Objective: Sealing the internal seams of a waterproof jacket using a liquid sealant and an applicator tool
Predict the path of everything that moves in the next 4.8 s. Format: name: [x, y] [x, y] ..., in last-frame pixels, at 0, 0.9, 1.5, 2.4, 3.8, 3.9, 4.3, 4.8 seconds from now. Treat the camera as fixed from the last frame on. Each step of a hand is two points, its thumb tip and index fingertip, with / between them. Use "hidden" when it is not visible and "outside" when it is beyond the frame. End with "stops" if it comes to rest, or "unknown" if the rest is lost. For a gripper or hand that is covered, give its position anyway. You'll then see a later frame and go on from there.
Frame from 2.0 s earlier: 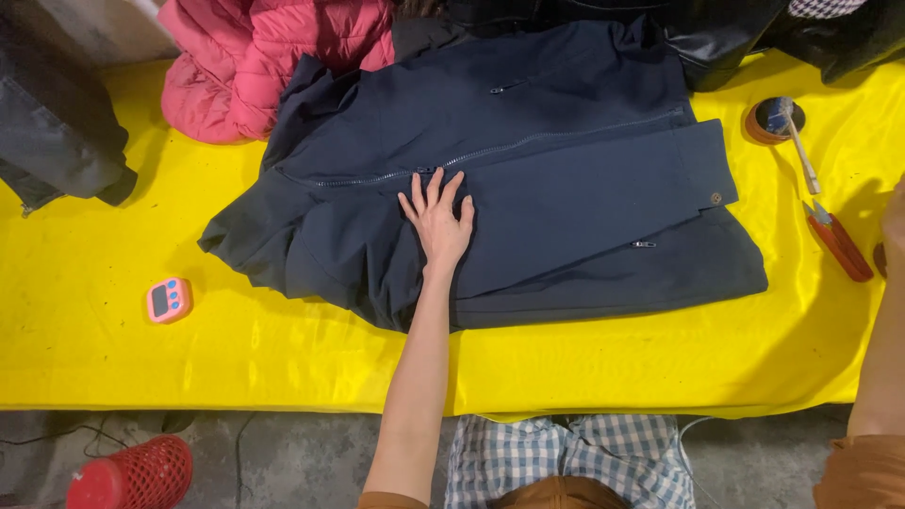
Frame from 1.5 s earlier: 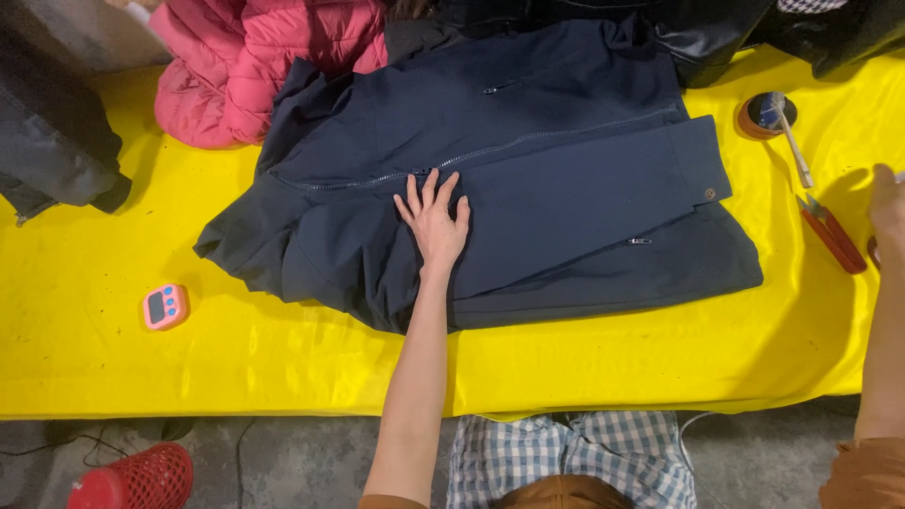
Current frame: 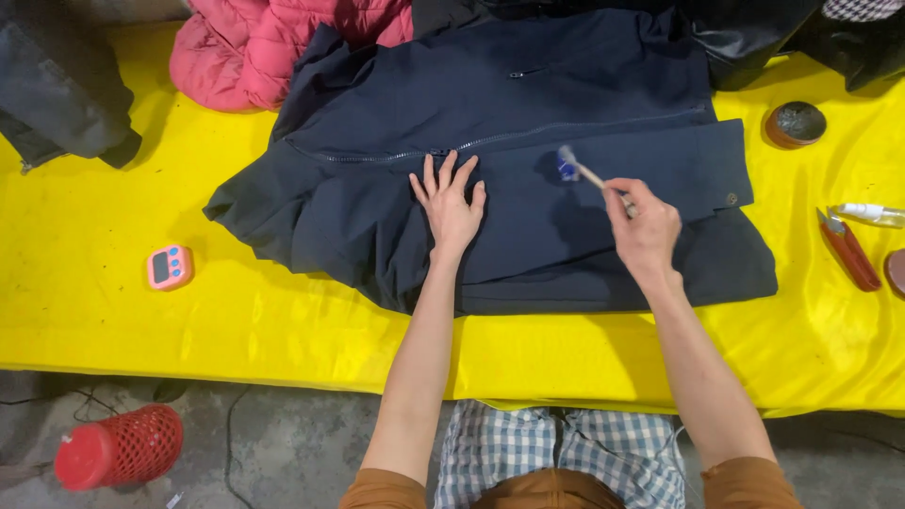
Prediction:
toothbrush applicator with cloth-wrapped head: [595, 180] [558, 157] [553, 186] [551, 195] [560, 194] [552, 199] stops
left hand: [479, 184]/[475, 159] [528, 143]/[522, 117] [547, 175]/[548, 155] [539, 171]/[528, 165] [533, 171]/[533, 166] [542, 170]/[539, 157] [556, 182]/[549, 173] [543, 175]/[544, 164]
right hand: [610, 192]/[609, 185] [576, 189]/[571, 172] [559, 216]/[559, 187] [548, 217]/[554, 183] [562, 210]/[565, 182] [552, 215]/[555, 186] [554, 214]/[554, 189] [558, 216]/[558, 181]

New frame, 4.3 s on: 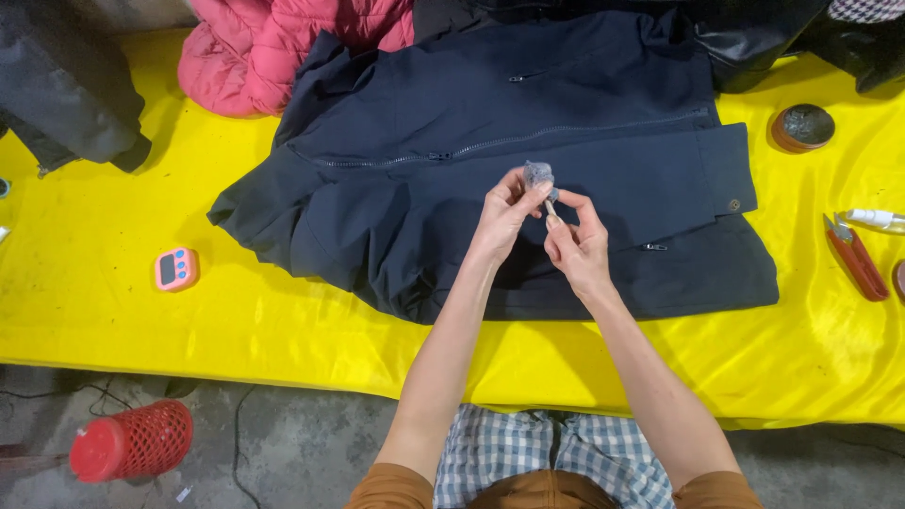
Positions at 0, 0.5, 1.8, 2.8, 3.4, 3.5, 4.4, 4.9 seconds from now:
toothbrush applicator with cloth-wrapped head: [547, 202] [547, 203] [544, 200] [678, 156] [650, 170] [597, 191] [662, 215] [648, 173]
left hand: [552, 185]/[546, 176] [539, 178]/[540, 167] [522, 172]/[521, 174] [554, 215]/[504, 157] stops
right hand: [551, 217]/[552, 192] [556, 219]/[556, 184] [531, 203]/[532, 190] [676, 159]/[680, 156] [646, 177]/[649, 166] [593, 197]/[589, 178] [656, 229]/[655, 205] [647, 179]/[650, 162]

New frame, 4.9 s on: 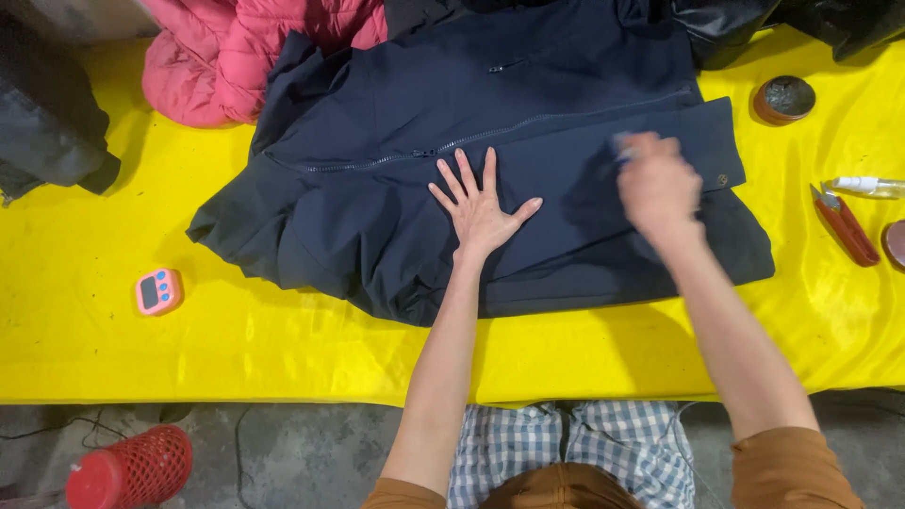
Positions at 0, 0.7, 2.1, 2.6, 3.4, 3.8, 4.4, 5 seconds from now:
toothbrush applicator with cloth-wrapped head: [636, 158] [579, 158] [646, 125] [649, 121] [556, 204] [638, 196] [621, 216] [572, 195]
right hand: [635, 165]/[637, 147] [573, 165]/[568, 143] [643, 130]/[650, 115] [646, 124]/[650, 107] [552, 211]/[545, 189] [635, 205]/[635, 188] [617, 227]/[615, 206] [569, 203]/[565, 181]

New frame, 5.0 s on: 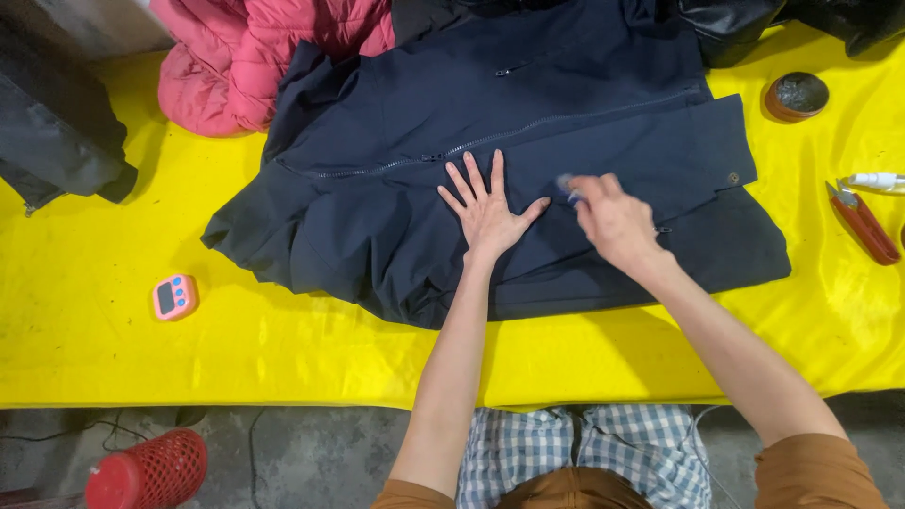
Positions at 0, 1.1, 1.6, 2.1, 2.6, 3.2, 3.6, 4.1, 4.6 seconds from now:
toothbrush applicator with cloth-wrapped head: [583, 198] [591, 175] [637, 181] [689, 196] [697, 169] [652, 144] [644, 130] [627, 157] [613, 196]
right hand: [579, 206]/[575, 184] [587, 182]/[585, 160] [632, 192]/[635, 169] [685, 205]/[690, 182] [687, 173]/[700, 154] [646, 154]/[650, 134] [640, 140]/[641, 119] [626, 162]/[624, 144] [614, 204]/[603, 180]

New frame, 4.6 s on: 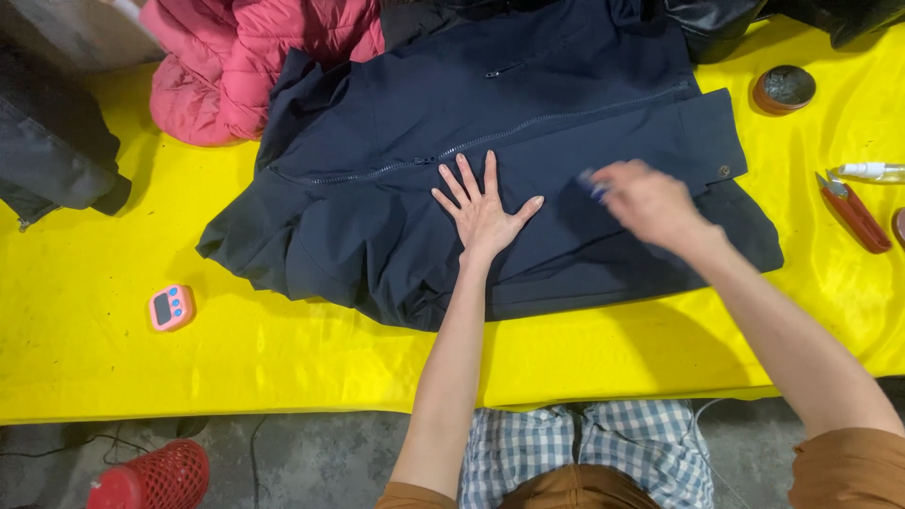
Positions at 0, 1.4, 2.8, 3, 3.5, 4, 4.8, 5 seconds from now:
toothbrush applicator with cloth-wrapped head: [608, 192] [608, 194] [636, 125] [660, 125] [671, 138] [637, 181] [671, 209] [618, 218]
right hand: [609, 200]/[598, 177] [607, 205]/[601, 182] [634, 135]/[632, 113] [656, 133]/[663, 115] [663, 149]/[665, 125] [638, 188]/[631, 164] [671, 213]/[676, 200] [621, 227]/[612, 203]

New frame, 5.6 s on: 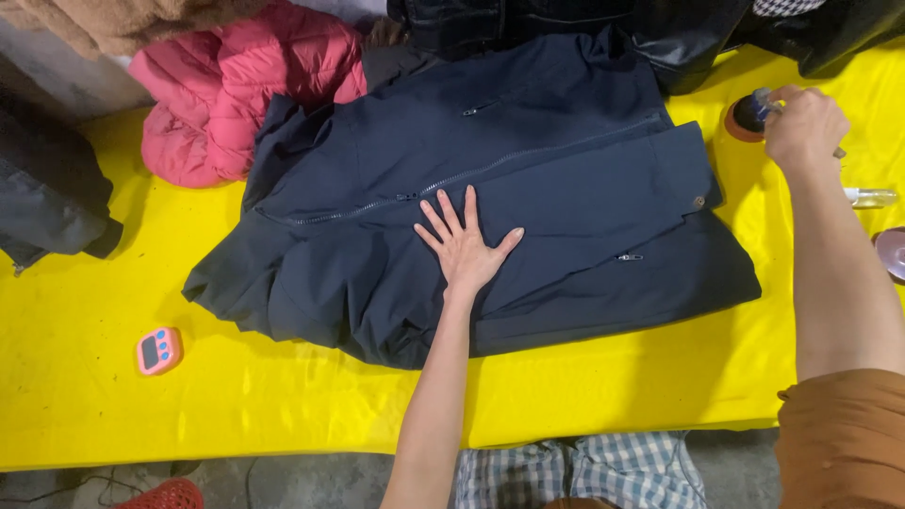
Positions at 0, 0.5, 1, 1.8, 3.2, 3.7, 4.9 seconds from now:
toothbrush applicator with cloth-wrapped head: [786, 117] [812, 132] [812, 145] [807, 146] [809, 140] [650, 162] [653, 183]
round open tin of dark sealant: [748, 119] [777, 149] [785, 160] [776, 155] stops
right hand: [778, 107]/[771, 97] [806, 141]/[820, 125] [821, 141]/[817, 132] [805, 144]/[798, 136] [809, 141]/[805, 134] [640, 163]/[642, 153] [642, 188]/[641, 171]

